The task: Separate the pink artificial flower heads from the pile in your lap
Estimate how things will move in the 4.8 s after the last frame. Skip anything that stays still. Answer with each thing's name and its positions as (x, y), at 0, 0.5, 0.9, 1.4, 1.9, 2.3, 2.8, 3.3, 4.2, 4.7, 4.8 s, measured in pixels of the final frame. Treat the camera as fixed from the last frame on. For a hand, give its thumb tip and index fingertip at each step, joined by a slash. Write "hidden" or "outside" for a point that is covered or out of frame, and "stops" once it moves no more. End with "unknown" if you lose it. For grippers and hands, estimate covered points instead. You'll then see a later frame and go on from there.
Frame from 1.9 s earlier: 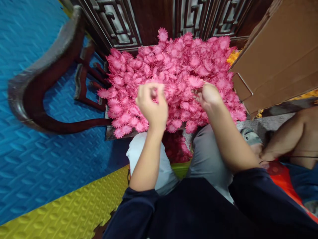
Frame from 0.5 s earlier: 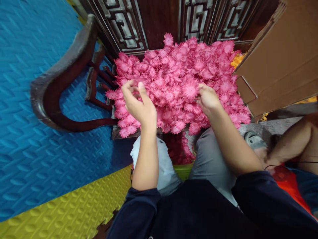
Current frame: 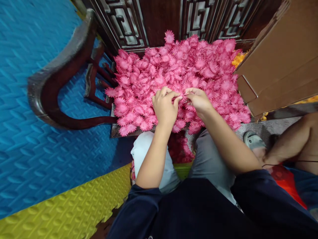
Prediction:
pink flower head stack: (182, 96) (189, 94) (188, 90) (183, 93) (188, 93) (182, 94) (181, 95) (190, 90) (181, 94) (194, 92) (191, 88)
left hand: (180, 98)/(180, 97) (191, 97)/(188, 101) (152, 84)/(146, 77) (181, 96)/(181, 96) (189, 96)/(186, 100) (144, 84)/(137, 75) (179, 97)/(179, 98) (182, 91)/(181, 97) (179, 96)/(178, 99) (187, 96)/(185, 100) (168, 88)/(168, 91)
right hand: (185, 95)/(185, 92) (191, 92)/(191, 92) (190, 91)/(192, 91) (184, 92)/(185, 92) (189, 91)/(191, 92) (186, 92)/(186, 93) (184, 95)/(184, 93) (192, 89)/(192, 88) (181, 92)/(183, 91) (195, 87)/(193, 86) (196, 87)/(196, 84)

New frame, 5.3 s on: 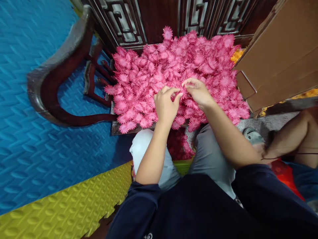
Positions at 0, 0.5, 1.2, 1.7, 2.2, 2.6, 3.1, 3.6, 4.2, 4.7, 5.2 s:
pink flower head stack: (182, 90) (183, 91) (179, 89) (179, 84) (178, 88) (176, 87) (174, 90) (169, 88) (178, 86) (176, 88) (176, 85)
left hand: (182, 94)/(181, 93) (181, 92)/(180, 95) (176, 90)/(176, 92) (176, 87)/(172, 84) (175, 89)/(172, 84) (170, 88)/(169, 83) (166, 91)/(166, 86) (160, 85)/(160, 82) (179, 86)/(178, 86) (179, 90)/(175, 94) (173, 80)/(169, 91)
right hand: (184, 88)/(184, 86) (186, 89)/(185, 88) (180, 78)/(180, 88) (180, 81)/(186, 91) (176, 86)/(181, 91) (177, 85)/(185, 92) (173, 89)/(180, 95) (167, 88)/(174, 94) (174, 84)/(178, 90) (175, 82)/(176, 94) (178, 81)/(181, 95)

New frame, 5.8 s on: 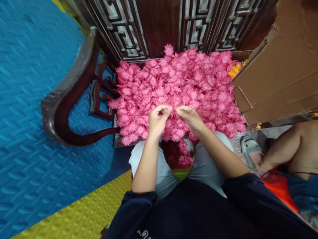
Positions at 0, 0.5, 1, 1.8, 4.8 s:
pink flower head stack: (174, 110) (175, 111) (188, 100) hidden hidden
left hand: (174, 107)/(173, 109) (174, 108)/(172, 112) (132, 101)/(137, 110) (173, 111)/(152, 98) unknown
right hand: (176, 111)/(175, 112) (176, 112)/(177, 114) (190, 99)/(192, 103) (180, 104)/(193, 93) (183, 76)/(186, 74)

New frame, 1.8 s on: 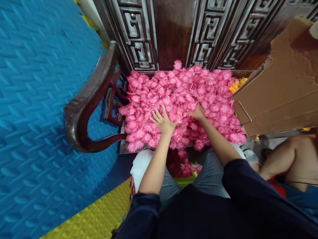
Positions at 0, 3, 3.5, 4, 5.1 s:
right hand: (186, 114)/(198, 104) (190, 89)/(192, 87) (191, 91)/(199, 81) (195, 88)/(197, 88) (171, 92)/(180, 78)

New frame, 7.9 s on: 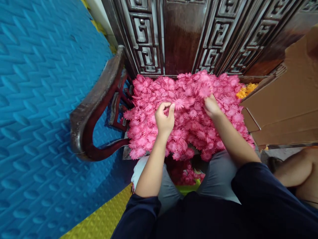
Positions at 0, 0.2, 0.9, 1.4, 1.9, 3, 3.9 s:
pink flower head stack: (179, 103) (180, 104) (195, 114) (198, 117) (197, 115) (197, 117) (195, 117)
left hand: (173, 104)/(173, 107) (173, 105)/(173, 109) (195, 115)/(191, 116) (201, 119)/(185, 120) (196, 116)/(195, 114) (196, 117)/(195, 118) (194, 114)/(191, 117)

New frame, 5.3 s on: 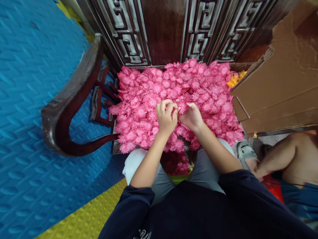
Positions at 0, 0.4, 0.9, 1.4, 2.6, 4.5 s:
pink flower head stack: (182, 108) (187, 105) (185, 108) (185, 108) (182, 114) (195, 103)
left hand: (179, 107)/(177, 109) (166, 103)/(164, 104) (168, 100)/(164, 102) (169, 102)/(165, 100) (140, 92)/(135, 91) (190, 108)/(190, 104)
right hand: (185, 104)/(183, 103) (190, 103)/(187, 102) (189, 104)/(181, 102) (189, 103)/(181, 102) (178, 107)/(180, 108) unknown

